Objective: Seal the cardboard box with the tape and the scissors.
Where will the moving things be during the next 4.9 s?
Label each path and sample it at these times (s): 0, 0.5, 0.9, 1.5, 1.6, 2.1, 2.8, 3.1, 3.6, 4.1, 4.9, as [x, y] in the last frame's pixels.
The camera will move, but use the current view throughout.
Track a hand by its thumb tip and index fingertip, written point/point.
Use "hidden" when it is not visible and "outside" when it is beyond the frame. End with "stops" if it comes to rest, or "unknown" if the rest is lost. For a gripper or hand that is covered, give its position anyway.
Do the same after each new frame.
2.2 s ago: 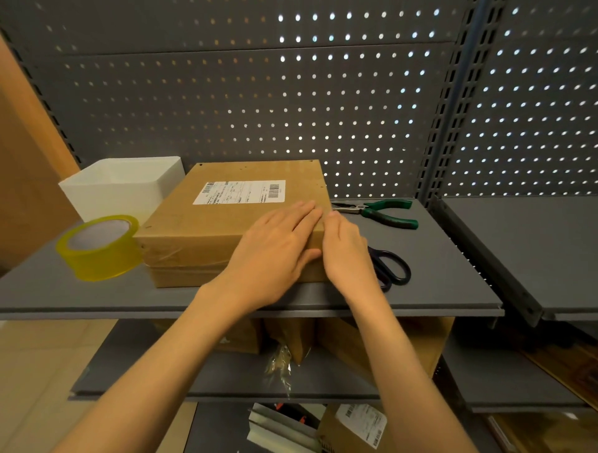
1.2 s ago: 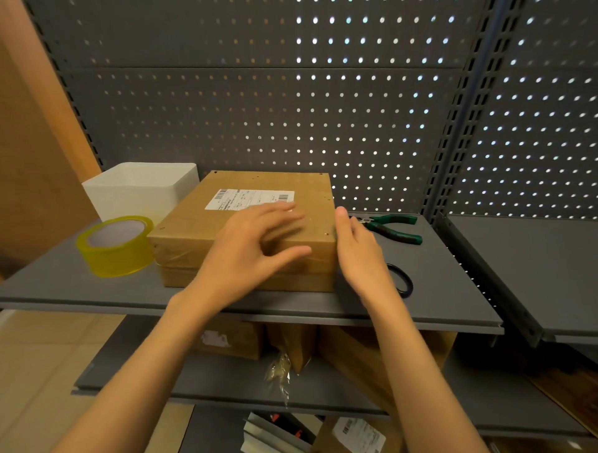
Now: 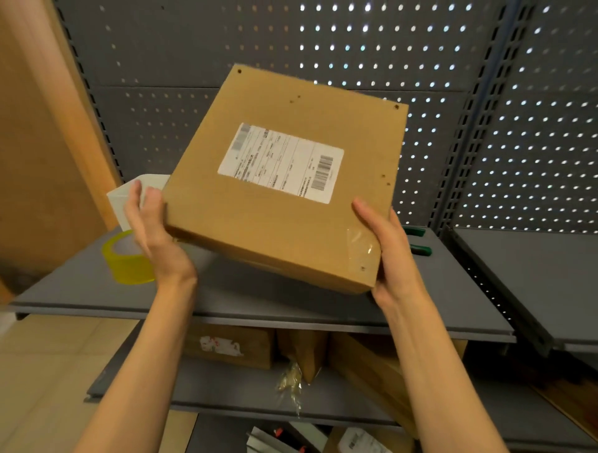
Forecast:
cardboard box with white shipping label: [288, 179] [294, 136] [274, 197] [276, 234] stops
roll of yellowish clear tape: [133, 257] [133, 257] [133, 257] [133, 257] [133, 257] [133, 257] [128, 246] [121, 206] [180, 236] [199, 254] [219, 272]
left hand: [153, 191]/[146, 178] [246, 213]/[206, 177] [202, 222]/[202, 203] [212, 228]/[215, 226] [213, 225]/[217, 224] [191, 221]/[185, 206] [134, 232]/[131, 228] [118, 188]/[123, 187] [178, 222]/[191, 214] [204, 235]/[208, 227] [225, 251]/[229, 242]
right hand: [353, 205]/[359, 190] [345, 195]/[411, 187] [362, 222]/[364, 210] [352, 233]/[350, 238] [350, 231]/[357, 235] [338, 226]/[349, 210] [227, 225]/[224, 219] [152, 180]/[152, 153] [175, 208]/[173, 174] [207, 219]/[200, 205] [221, 223]/[217, 223]

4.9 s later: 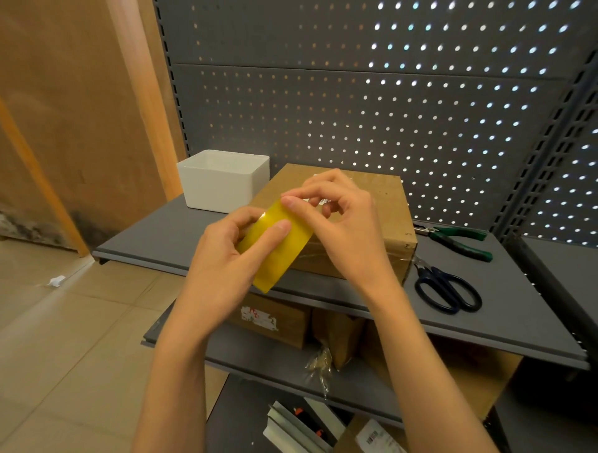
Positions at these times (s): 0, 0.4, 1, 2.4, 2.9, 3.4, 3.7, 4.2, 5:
roll of yellowish clear tape: [278, 243] [289, 260] [306, 274] [314, 268] [319, 275] [321, 294] [315, 291] [309, 293] [306, 301]
left hand: [289, 222]/[291, 216] [311, 220]/[313, 230] [330, 245]/[330, 246] [328, 235]/[336, 244] [325, 226]/[330, 244] [326, 235]/[301, 252] [320, 231]/[305, 236] [312, 231]/[305, 237] [315, 235]/[306, 265]
right hand: [284, 197]/[280, 196] [315, 187]/[313, 192] [317, 193]/[316, 193] [320, 213]/[307, 214] [322, 216]/[308, 208] [319, 220]/[307, 208] [320, 215]/[309, 205] [318, 210]/[307, 208] [318, 215]/[306, 210]

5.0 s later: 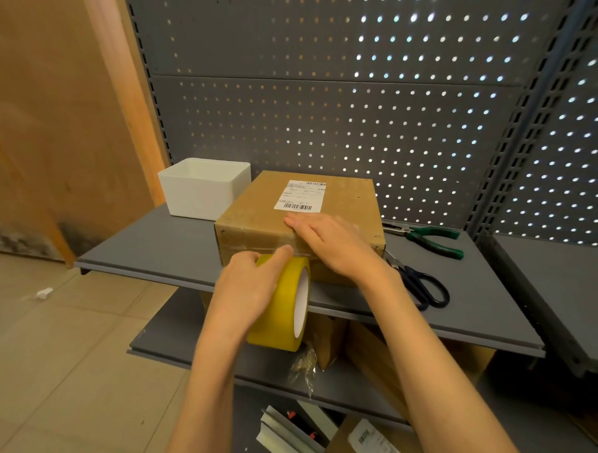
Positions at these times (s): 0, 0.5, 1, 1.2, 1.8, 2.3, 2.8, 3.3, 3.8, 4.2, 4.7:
dark-handled scissors: [415, 282] [415, 282] [415, 282] [415, 282] [415, 282] [415, 282] [404, 274] [417, 243] [378, 246] [376, 284] [354, 284]
left hand: [287, 239]/[281, 268] [290, 245]/[274, 248] [285, 244]/[274, 252] [283, 244]/[278, 254] [279, 244]/[281, 249] [275, 240]/[281, 245] [274, 242]/[278, 246] stops
right hand: [291, 220]/[282, 215] [291, 217]/[280, 217] [291, 216]/[281, 215] [292, 217]/[280, 216] [291, 217]/[281, 225] [345, 191]/[332, 203] [400, 270]/[418, 266] [415, 242]/[426, 249] [353, 263]/[379, 247] [360, 299]/[380, 286] [341, 292]/[357, 286]

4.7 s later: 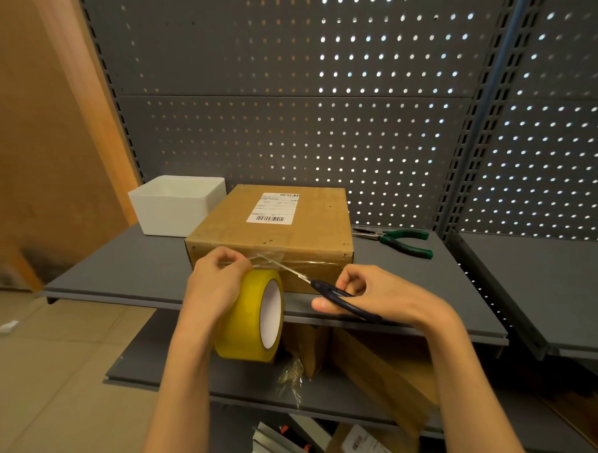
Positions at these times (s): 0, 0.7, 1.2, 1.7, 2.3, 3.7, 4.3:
roll of yellowish clear tape: [249, 315] [248, 314] [247, 316] [245, 321] [230, 310] [141, 264] [137, 266]
dark-handled scissors: [327, 291] [314, 281] [314, 286] [311, 295] [304, 293] [321, 256] [385, 279]
left hand: [246, 256]/[250, 258] [244, 255]/[252, 260] [245, 253]/[249, 263] [237, 258]/[232, 278] [227, 253]/[224, 282] [158, 261]/[147, 264] [160, 263]/[165, 236]
right hand: [315, 300]/[333, 293] [302, 290]/[321, 294] [303, 296]/[325, 300] [302, 305]/[323, 310] [295, 313]/[320, 302] [308, 261]/[333, 265] [392, 283]/[401, 280]

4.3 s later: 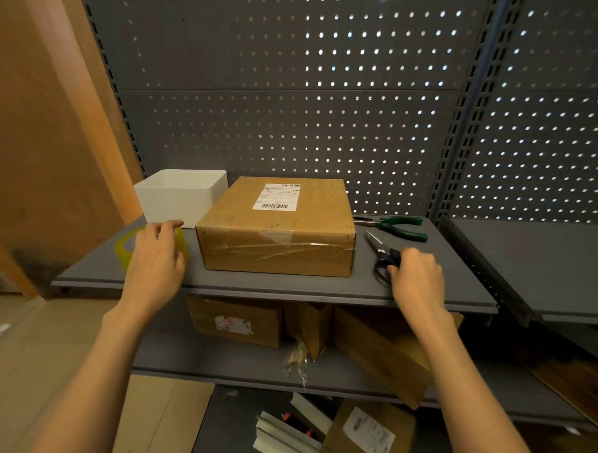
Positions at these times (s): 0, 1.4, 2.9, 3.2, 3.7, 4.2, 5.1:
dark-handled scissors: [385, 259] [393, 269] stops
left hand: [173, 250]/[176, 224] [269, 223]/[278, 211] [272, 235]/[272, 215] [273, 234]/[277, 213] [272, 234]/[273, 215] [243, 228]/[199, 216] [282, 233]/[225, 243]
right hand: [391, 263]/[400, 260] [278, 217]/[274, 216] [276, 232]/[275, 216] [283, 239]/[278, 210] [286, 248]/[285, 213] [354, 224]/[369, 223] [345, 234]/[349, 226]

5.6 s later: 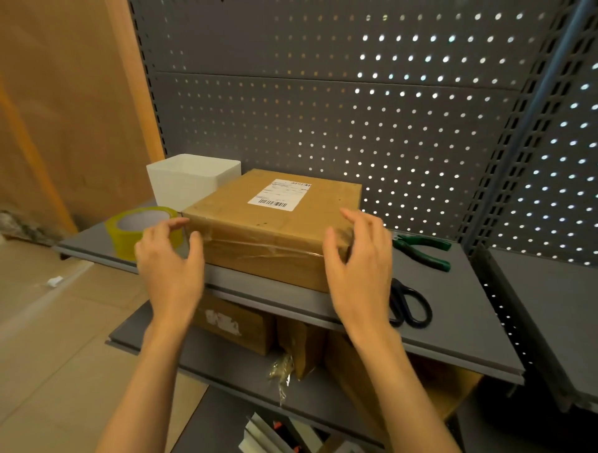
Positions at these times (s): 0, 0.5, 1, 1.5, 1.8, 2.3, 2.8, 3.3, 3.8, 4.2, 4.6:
roll of yellowish clear tape: [145, 233] [148, 231] [142, 212] [165, 191] [276, 238] [359, 296] [376, 305] [356, 309] [320, 297] [309, 296] [309, 294]
left hand: [193, 231]/[185, 220] [161, 239]/[157, 220] [156, 214]/[149, 195] [174, 189]/[175, 182] [291, 239]/[301, 229] [403, 300]/[399, 278] [427, 309]/[413, 293] [388, 293]/[385, 293] [351, 256]/[349, 278] [341, 254]/[339, 269] [338, 251]/[336, 268]
right hand: [328, 227]/[340, 207] [214, 199]/[225, 195] [203, 199]/[211, 198] [209, 162]/[210, 140] [270, 202]/[266, 167] [363, 262]/[350, 239] [383, 264]/[377, 251] [366, 249]/[360, 246] [342, 190]/[338, 188] [328, 210]/[325, 207] [325, 217]/[323, 214]

